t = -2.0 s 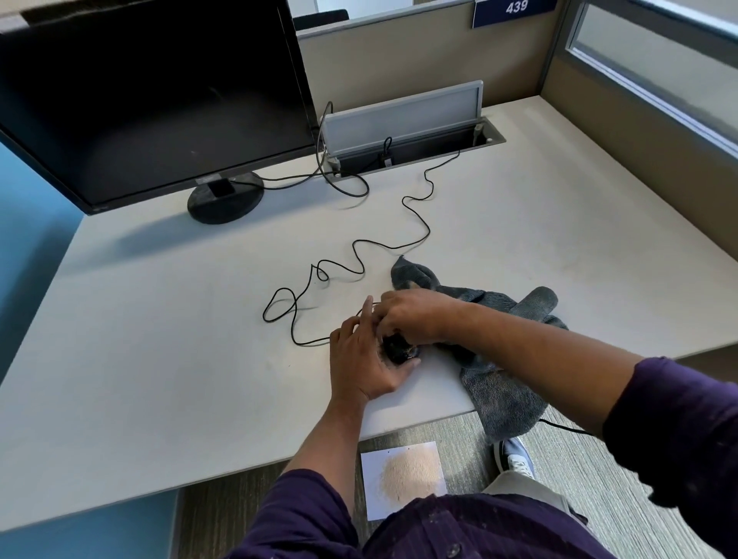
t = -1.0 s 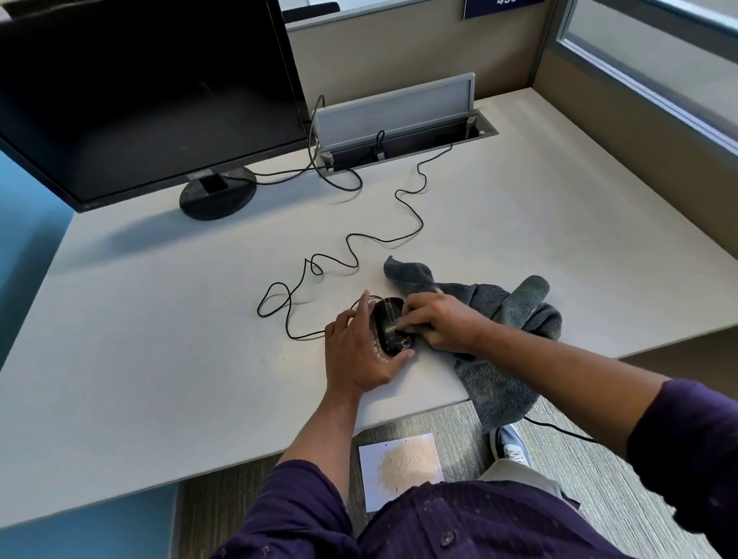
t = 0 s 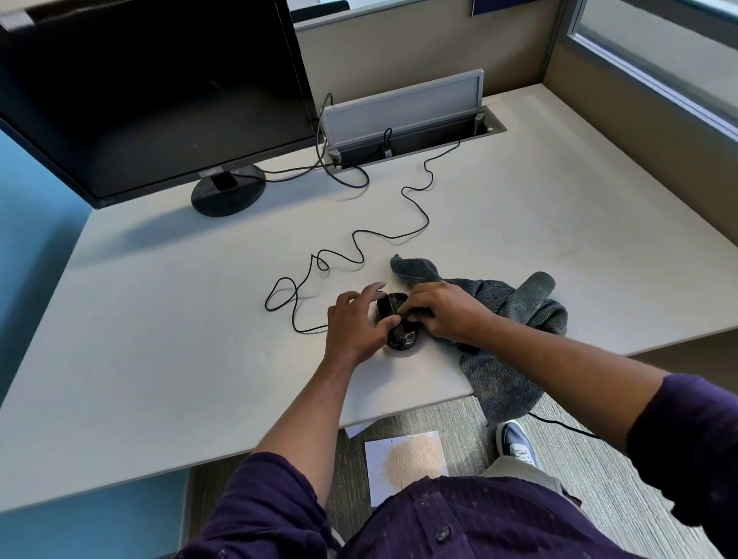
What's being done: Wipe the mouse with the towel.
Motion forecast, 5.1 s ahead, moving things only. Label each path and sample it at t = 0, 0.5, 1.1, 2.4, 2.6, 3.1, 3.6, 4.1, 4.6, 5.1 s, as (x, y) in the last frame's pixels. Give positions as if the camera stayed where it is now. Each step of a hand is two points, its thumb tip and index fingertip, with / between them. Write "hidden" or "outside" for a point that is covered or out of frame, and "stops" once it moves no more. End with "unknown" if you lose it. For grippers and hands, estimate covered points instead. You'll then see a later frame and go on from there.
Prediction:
left hand: (395, 317)/(382, 283) (396, 317)/(385, 284) (396, 317)/(386, 280) (396, 318)/(383, 280) (396, 317)/(382, 280) (396, 319)/(384, 280) (396, 319)/(384, 282) (390, 328)/(383, 284) (388, 340)/(386, 283) (387, 340)/(387, 282)
right hand: (413, 319)/(401, 315) (414, 324)/(403, 319) (426, 338)/(409, 343) (407, 316)/(399, 313) (401, 294)/(394, 293) (406, 301)/(398, 300) (410, 318)/(402, 318) (411, 322)/(402, 319) (404, 323)/(395, 323) (396, 330)/(394, 322)

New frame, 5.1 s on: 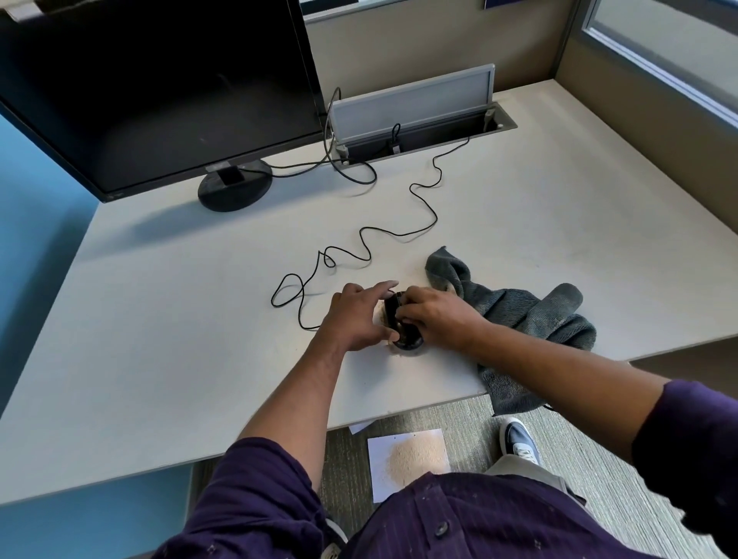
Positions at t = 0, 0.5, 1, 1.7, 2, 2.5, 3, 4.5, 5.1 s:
dark gray towel: (517, 326) (516, 326) (513, 328) (503, 339) stops
left hand: (394, 338)/(395, 280) (394, 336)/(396, 278) (394, 336)/(397, 279) (394, 333)/(396, 277) (394, 334)/(396, 277) (395, 334)/(396, 277) (395, 334)/(396, 278) (395, 336)/(387, 273) (418, 358)/(391, 291)
right hand: (404, 328)/(402, 320) (426, 346)/(410, 342) (432, 345)/(418, 347) (415, 303)/(408, 299) (419, 286)/(411, 286) (413, 303)/(403, 299) (420, 305)/(410, 300) (424, 287)/(402, 279) (412, 290)/(391, 295)

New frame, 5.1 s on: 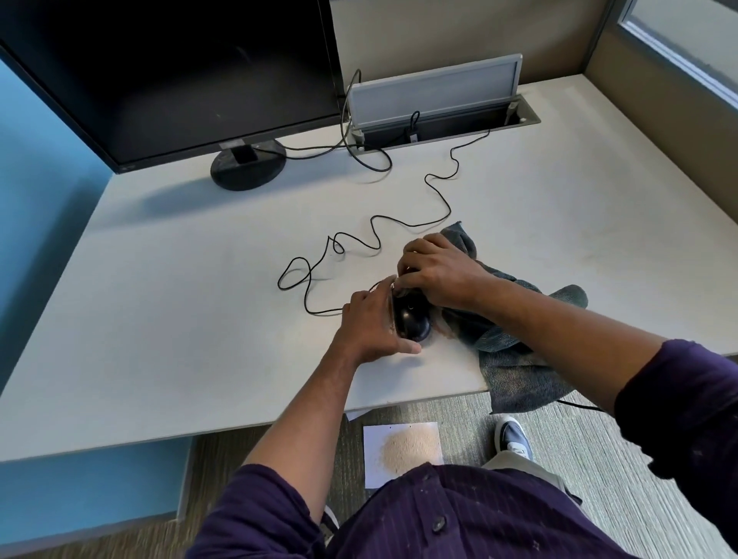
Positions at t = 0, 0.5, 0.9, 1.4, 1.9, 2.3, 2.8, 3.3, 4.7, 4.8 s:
left hand: (422, 351)/(399, 281) (423, 347)/(386, 270) (424, 346)/(383, 268) (423, 346)/(384, 268) (403, 315)/(386, 265) (405, 296)/(403, 264) (401, 298)/(402, 265) (408, 298)/(403, 264) (418, 343)/(403, 277) (418, 343)/(402, 276)
right hand: (421, 282)/(399, 285) (414, 309)/(395, 311) (415, 301)/(394, 303) (409, 310)/(391, 314) (436, 291)/(416, 286) (423, 318)/(407, 311) (420, 325)/(406, 327) (428, 300)/(410, 300) (438, 309)/(422, 305) (433, 302)/(418, 296)

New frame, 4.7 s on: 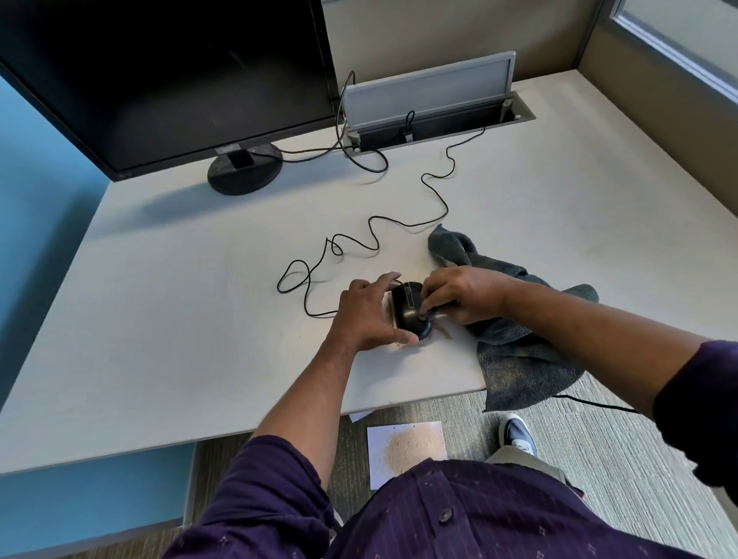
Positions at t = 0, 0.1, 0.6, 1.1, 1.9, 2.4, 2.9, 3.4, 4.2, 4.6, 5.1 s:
left hand: (419, 342)/(401, 277) (419, 342)/(400, 276) (417, 342)/(393, 271) (417, 341)/(387, 267) (418, 341)/(388, 266) (417, 342)/(390, 268) stops
right hand: (437, 308)/(421, 304) (432, 301)/(417, 295) (413, 307)/(401, 304) (404, 321)/(395, 317) (415, 285)/(389, 286) (428, 281)/(411, 280) (434, 289)/(418, 289) (443, 281)/(427, 280) (424, 289)/(413, 292) (422, 293)/(408, 294) (420, 309)/(410, 312)

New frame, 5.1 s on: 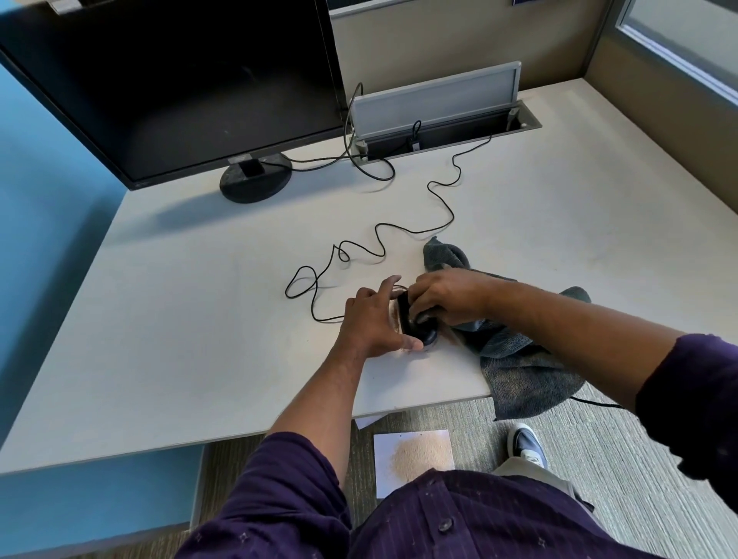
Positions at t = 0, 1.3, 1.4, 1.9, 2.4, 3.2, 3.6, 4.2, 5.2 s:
right hand: (426, 315)/(415, 318) (429, 285)/(418, 289) (433, 289)/(421, 291) (434, 296)/(419, 296) (412, 298)/(399, 298) (448, 273)/(439, 273) (452, 281)/(446, 269) (450, 296)/(433, 287) (442, 311)/(425, 307)

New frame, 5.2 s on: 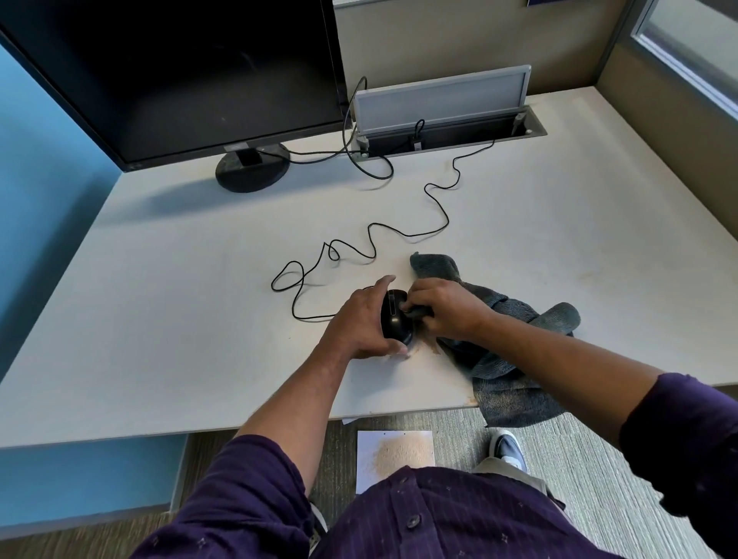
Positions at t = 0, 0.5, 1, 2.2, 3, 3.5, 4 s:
dark gray towel: (499, 346) (501, 346) (504, 346) (502, 346) (504, 342) (485, 341) (481, 340)
left hand: (405, 353)/(391, 277) (406, 353)/(392, 279) (405, 353)/(391, 280) (405, 354)/(391, 278) (404, 356)/(390, 281) (403, 343)/(356, 261) (403, 342)/(355, 259)
right hand: (426, 318)/(410, 313) (434, 308)/(419, 293) (435, 326)/(416, 319) (426, 323)/(405, 318) (438, 284)/(413, 285) (395, 301)/(380, 301) (383, 293)/(362, 295)

